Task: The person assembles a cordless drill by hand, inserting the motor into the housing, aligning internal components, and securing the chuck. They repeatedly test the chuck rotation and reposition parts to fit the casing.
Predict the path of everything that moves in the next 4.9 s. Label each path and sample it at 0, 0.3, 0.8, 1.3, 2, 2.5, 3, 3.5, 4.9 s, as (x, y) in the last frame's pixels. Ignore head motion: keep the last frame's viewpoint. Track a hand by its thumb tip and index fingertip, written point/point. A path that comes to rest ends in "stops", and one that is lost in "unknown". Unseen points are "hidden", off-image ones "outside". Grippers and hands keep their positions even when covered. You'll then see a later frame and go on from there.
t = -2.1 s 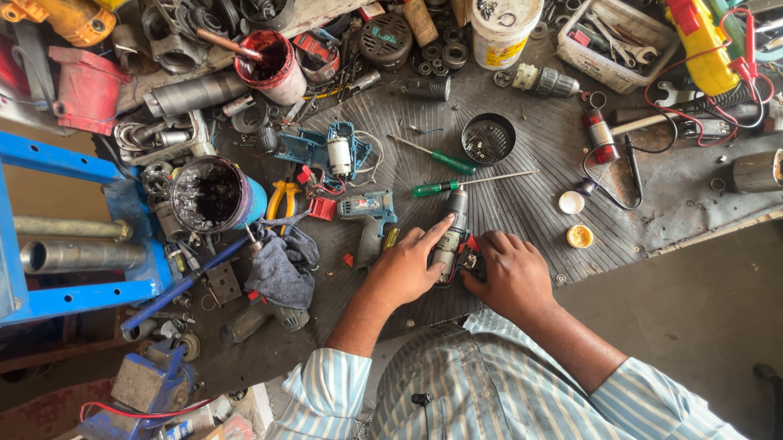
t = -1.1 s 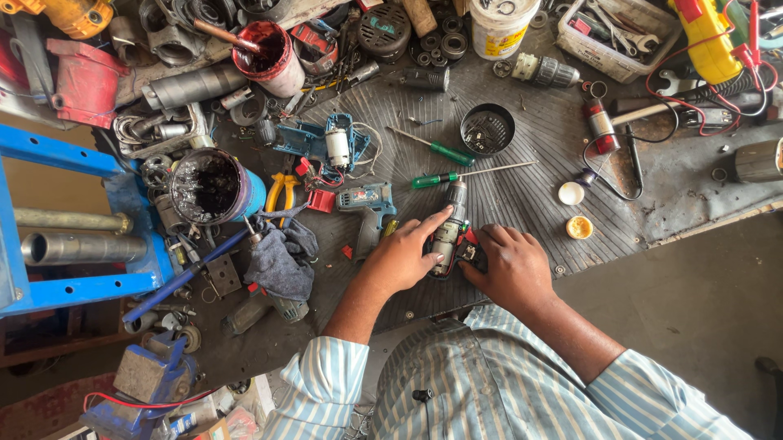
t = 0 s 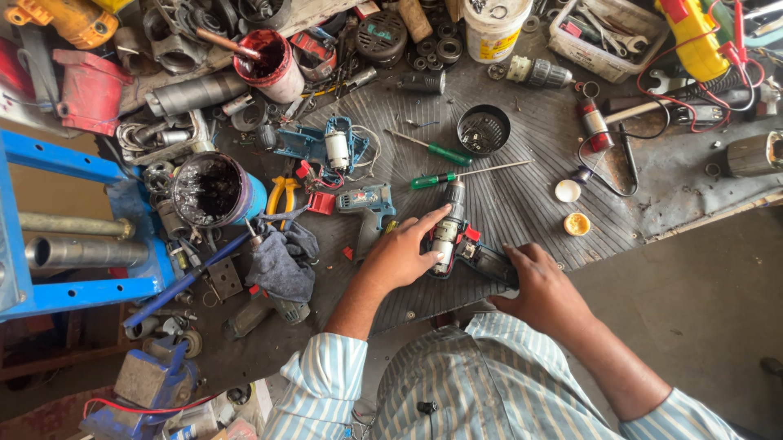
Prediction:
cordless drill body with motor and chuck: (448, 238) (454, 229) (457, 214) (451, 212) (441, 218) (444, 217) (444, 217) (478, 211) (460, 228)
teal drill housing half: (369, 204) (369, 204) (369, 204) (369, 204) (369, 204) (369, 204) (354, 201) (441, 209) (450, 220)
black drill battery pack: (508, 275) (494, 292) (465, 288) (462, 285) (448, 280) (446, 287) (446, 287) hidden hidden
left hand: (436, 260)/(445, 204) (439, 243)/(461, 201) (425, 201)/(431, 179) (454, 282)/(438, 263) (468, 275)/(425, 259) (384, 238)/(365, 242) (377, 243)/(337, 226) (464, 258)/(434, 239) (467, 282)/(440, 292)
right hand: (494, 298)/(506, 239) (485, 314)/(501, 243) (460, 307)/(492, 229) (501, 233)/(497, 211) (467, 253)/(452, 191) (481, 184)/(483, 177) (491, 174)/(483, 146) (476, 233)/(449, 185) (473, 237)/(444, 209)

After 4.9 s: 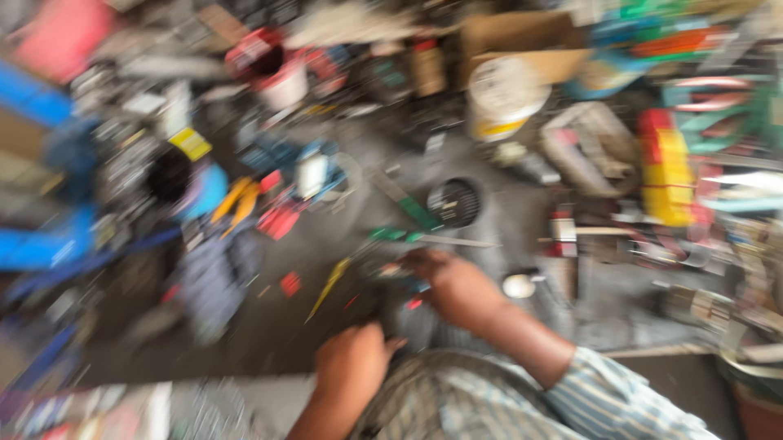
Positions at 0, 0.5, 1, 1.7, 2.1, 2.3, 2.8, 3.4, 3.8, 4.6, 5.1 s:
cordless drill body with motor and chuck: (414, 287) hidden hidden (419, 267) (417, 263) (417, 261) (419, 262) (417, 262) (418, 264) (414, 272) (419, 266)
teal drill housing half: (401, 288) hidden hidden (381, 272) (382, 269) (382, 269) (385, 268) (383, 267) (384, 268) (381, 281) (386, 276)
black drill battery pack: hidden hidden hidden (375, 346) (380, 343) (377, 344) (376, 342) (373, 343) (371, 348) (293, 314) (274, 308)
left hand: (404, 343)/(374, 345) (415, 253)/(416, 212) unknown
right hand: (423, 301)/(403, 265) (409, 270)/(407, 261) (411, 266)/(407, 248) (406, 329)/(372, 311) (397, 326)/(369, 314) (398, 330)/(368, 314) (399, 332)/(367, 313) (394, 319)/(366, 312) (393, 319)/(364, 311) (417, 286)/(390, 267) (413, 281)/(409, 244)

